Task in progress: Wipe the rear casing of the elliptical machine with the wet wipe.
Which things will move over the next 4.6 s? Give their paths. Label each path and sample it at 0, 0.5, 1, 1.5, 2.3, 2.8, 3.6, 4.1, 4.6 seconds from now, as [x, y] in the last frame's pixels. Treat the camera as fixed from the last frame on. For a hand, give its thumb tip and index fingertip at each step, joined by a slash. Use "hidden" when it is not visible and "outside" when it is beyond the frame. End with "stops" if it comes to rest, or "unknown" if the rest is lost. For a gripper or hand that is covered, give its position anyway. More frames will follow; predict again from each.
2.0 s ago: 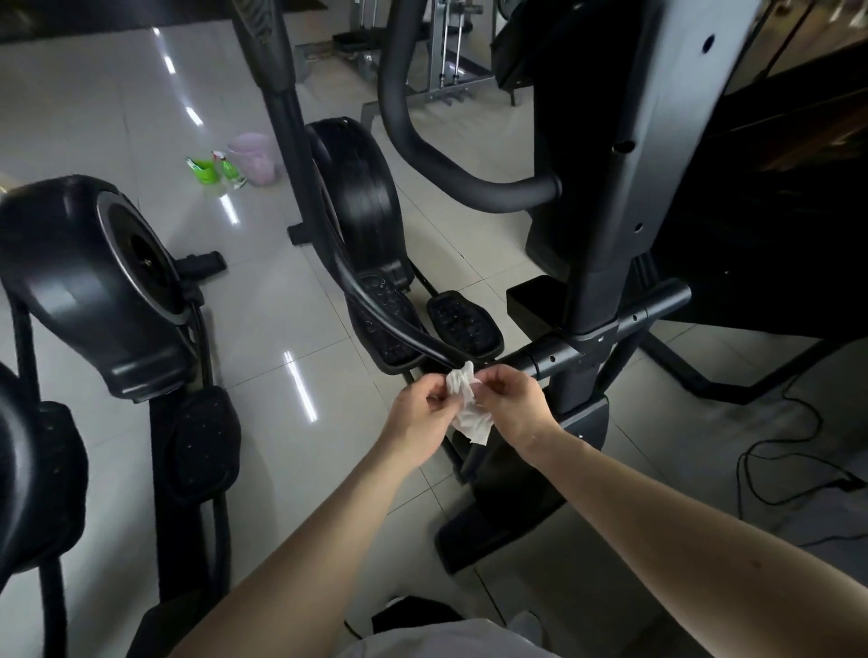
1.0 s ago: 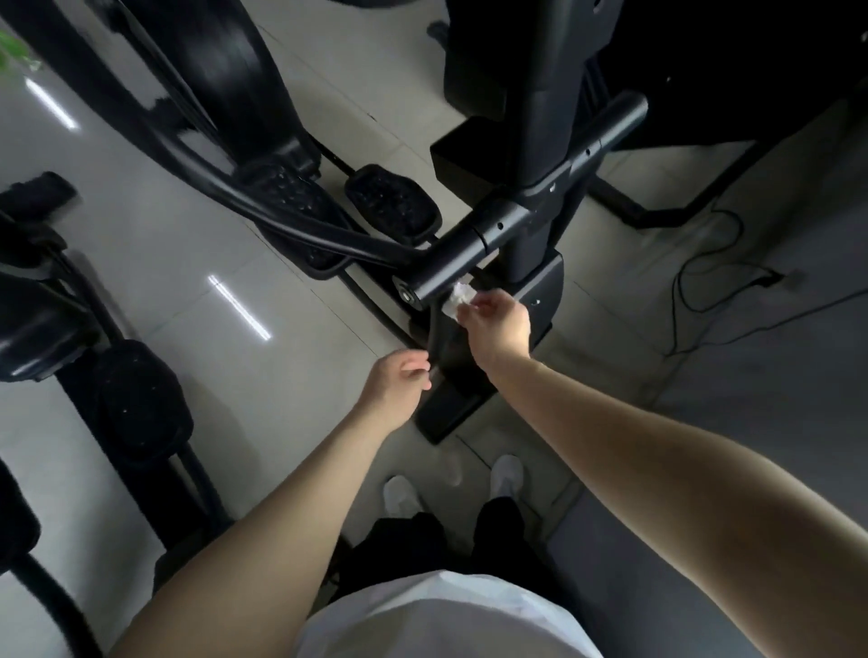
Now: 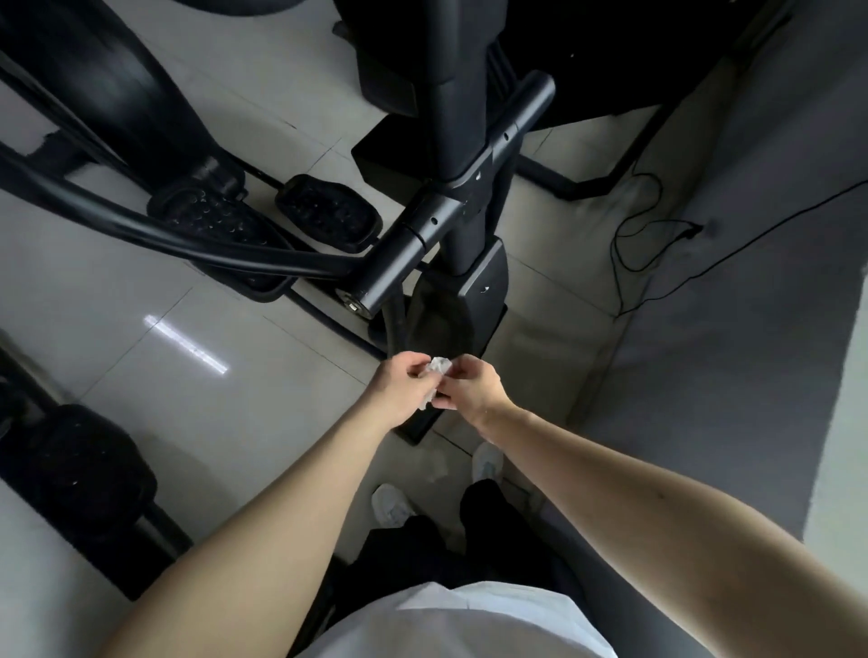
white wet wipe: [435, 374] [457, 382] [470, 372] [454, 378] [423, 367] [400, 317] [401, 329] [398, 326] [388, 300]
left hand: [436, 373]/[430, 359] [443, 387]/[445, 385] [451, 368]/[453, 360] [445, 375]/[452, 375] [405, 367]/[407, 361] [383, 321]/[377, 316] [387, 321]/[387, 328] [386, 327]/[385, 328] [376, 309]/[372, 304]
right hand: [433, 379]/[438, 378] [464, 377]/[469, 377] [480, 359]/[481, 365] [466, 379]/[466, 374] [444, 373]/[443, 369] [398, 324]/[408, 303] [392, 337]/[400, 339] [394, 332]/[395, 319] [395, 300]/[390, 297]

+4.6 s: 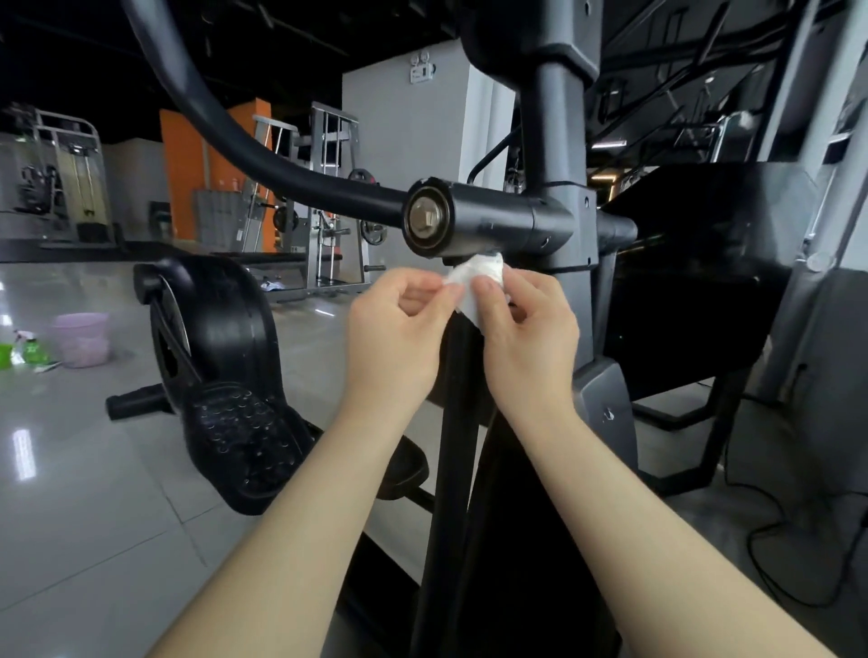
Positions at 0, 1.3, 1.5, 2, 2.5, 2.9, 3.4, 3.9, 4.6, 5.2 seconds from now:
white wet wipe: [475, 274] [471, 293] [464, 385] [464, 344] [446, 510] [444, 519] [438, 542] [417, 639] outside outside
left hand: [453, 283]/[449, 279] [419, 386]/[430, 370] [422, 400]/[433, 387] [402, 451]/[413, 438] [401, 507]/[414, 495] [388, 524]/[401, 511] [392, 575]/[404, 564] [380, 619]/[389, 630] outside outside
right hand: [487, 279]/[476, 285] [467, 291]/[471, 307] [458, 385]/[456, 386] [458, 347]/[464, 352] [431, 506]/[442, 503] [431, 518]/[444, 505] [420, 541]/[438, 529] [400, 634]/[415, 620] outside outside

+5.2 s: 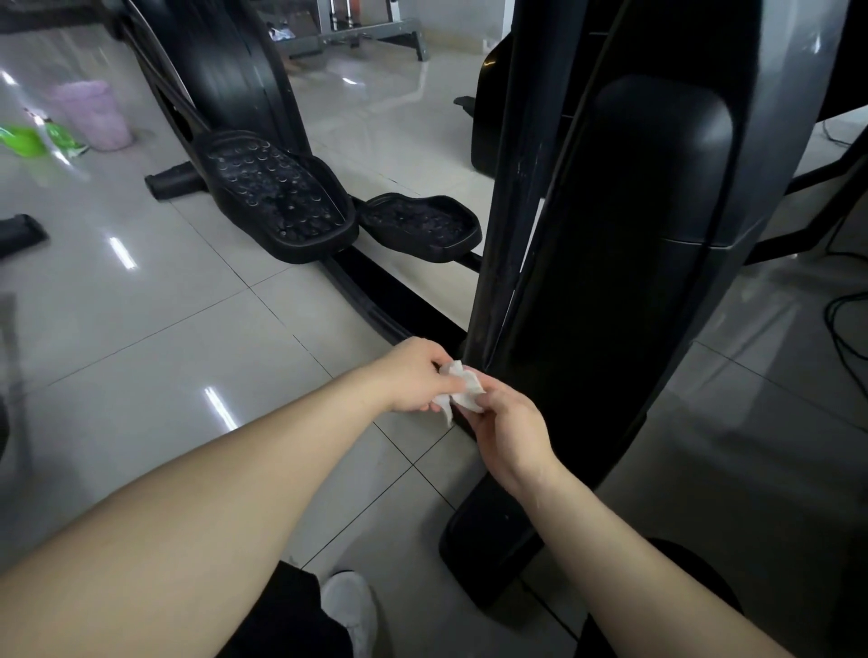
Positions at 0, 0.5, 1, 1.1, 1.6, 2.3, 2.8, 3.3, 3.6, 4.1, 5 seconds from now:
white wet wipe: [461, 388] [466, 363] [471, 395] [471, 390] [478, 372] [498, 264] [537, 103] outside outside outside outside
left hand: [468, 380]/[459, 381] [453, 336]/[461, 320] [460, 387]/[467, 382] [471, 405]/[474, 390] [445, 373]/[452, 364] [446, 256]/[463, 237] [484, 102]/[496, 97] outside outside outside [747, 18]/outside
right hand: [475, 405]/[447, 375] [521, 393]/[517, 378] [500, 405]/[495, 394] [485, 405]/[479, 399] [480, 382]/[486, 382] [495, 282]/[510, 286] [522, 127]/[546, 133] outside outside outside [832, 10]/outside

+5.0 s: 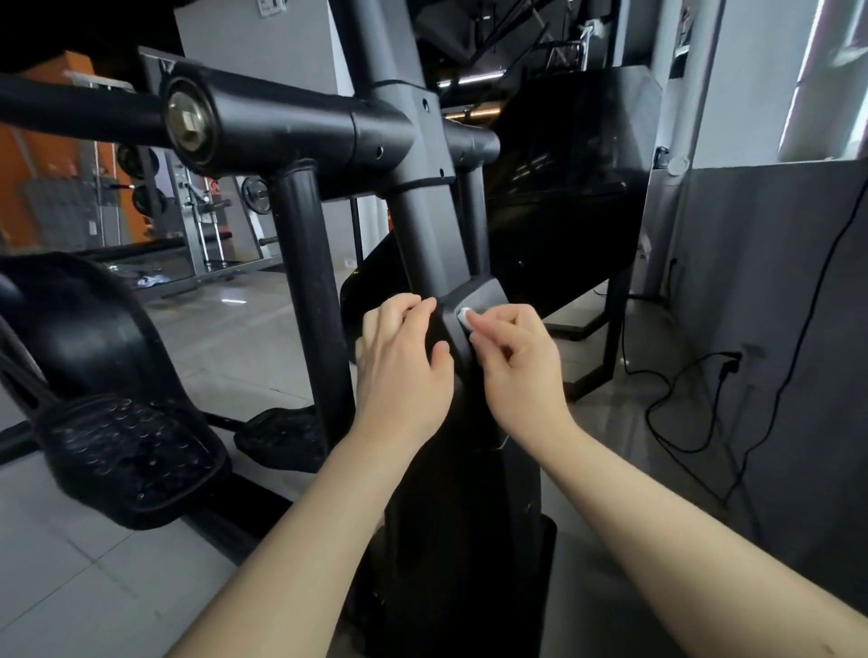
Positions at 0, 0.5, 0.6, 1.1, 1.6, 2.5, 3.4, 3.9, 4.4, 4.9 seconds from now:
white wet wipe: [465, 317] [462, 303] [461, 308] [461, 298] [469, 332] [486, 334] [508, 296] [494, 306] [513, 405] [516, 403]
left hand: [440, 340]/[431, 298] [432, 345]/[436, 302] [424, 351]/[433, 303] [421, 355]/[432, 305] [414, 361]/[428, 297] [449, 373]/[432, 305] [437, 381]/[436, 306] [439, 381]/[437, 305] [482, 389]/[482, 360] [503, 414]/[508, 395]
right hand: [479, 331]/[467, 319] [478, 307]/[467, 306] [479, 311]/[462, 304] [480, 298]/[460, 291] [477, 334]/[470, 337] [495, 335]/[487, 341] [508, 295]/[501, 292] [499, 303]/[493, 301] [529, 400]/[515, 393] [535, 396]/[524, 404]

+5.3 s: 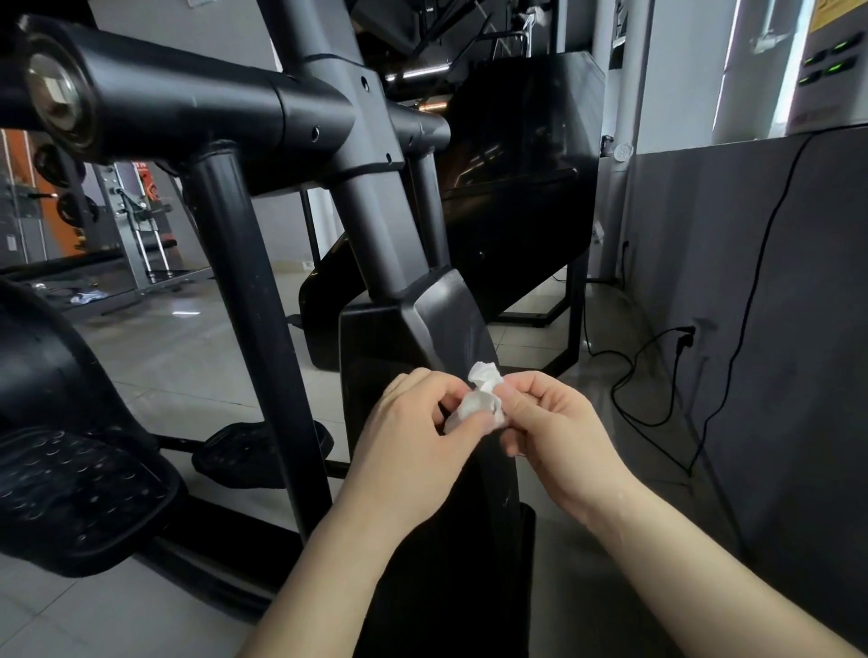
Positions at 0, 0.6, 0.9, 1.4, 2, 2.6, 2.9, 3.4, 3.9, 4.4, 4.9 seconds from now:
white wet wipe: [479, 399] [475, 405] [508, 317] [432, 293] [448, 313] [471, 290] [503, 351] [502, 357] [515, 416] [524, 462] [518, 484]
left hand: [494, 407]/[479, 404] [459, 371]/[466, 402] [425, 371]/[410, 332] [392, 389]/[391, 323] [372, 387]/[387, 323] [400, 392]/[392, 318] [401, 395]/[393, 320] [386, 397]/[390, 320] [432, 440]/[400, 372] [458, 481]/[404, 408] [456, 476]/[406, 414]
right hand: [502, 389]/[486, 397] [487, 410]/[475, 379] [507, 325]/[517, 338] [429, 341]/[444, 287] [417, 364]/[443, 303] [452, 308]/[454, 286] [480, 345]/[475, 352] [471, 358]/[473, 367] [493, 425]/[509, 399] [516, 457]/[520, 445] [500, 491]/[520, 468]

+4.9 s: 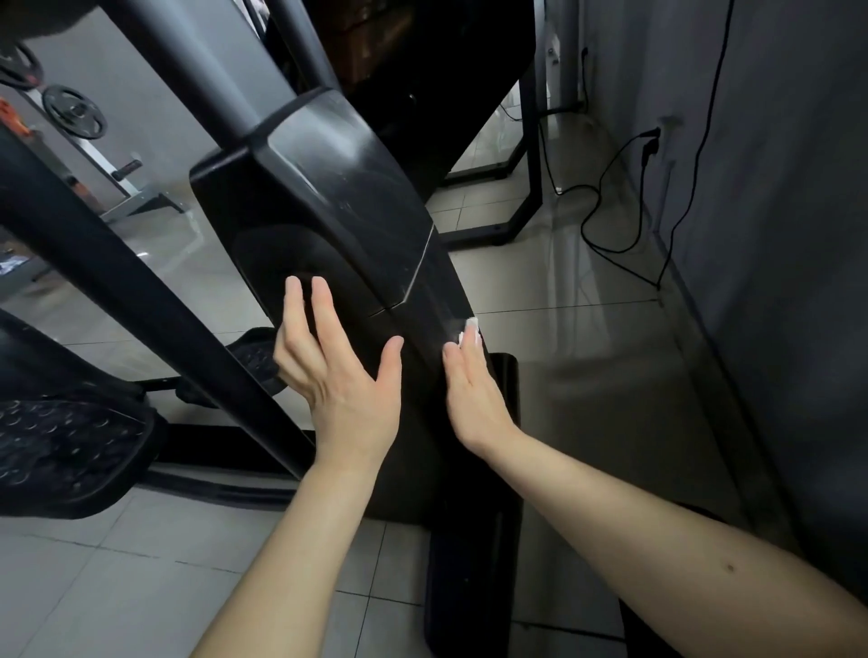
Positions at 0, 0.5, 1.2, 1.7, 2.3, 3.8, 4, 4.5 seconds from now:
white wet wipe: [469, 331] [475, 346] [459, 325] [475, 345] [478, 384] [468, 304] [501, 372] [475, 361]
left hand: [394, 338]/[314, 284] [386, 340]/[317, 289] [402, 375]/[340, 327] [404, 370]/[341, 326] [364, 404]/[351, 347] [417, 423]/[409, 369] [421, 433]/[411, 376] [419, 457]/[410, 416]
right hand: [450, 342]/[471, 316] [457, 359]/[476, 333] [442, 346]/[461, 313] [455, 349]/[468, 329] [452, 397]/[479, 369] [460, 331]/[468, 299] [493, 377]/[498, 366] [458, 394]/[477, 355]

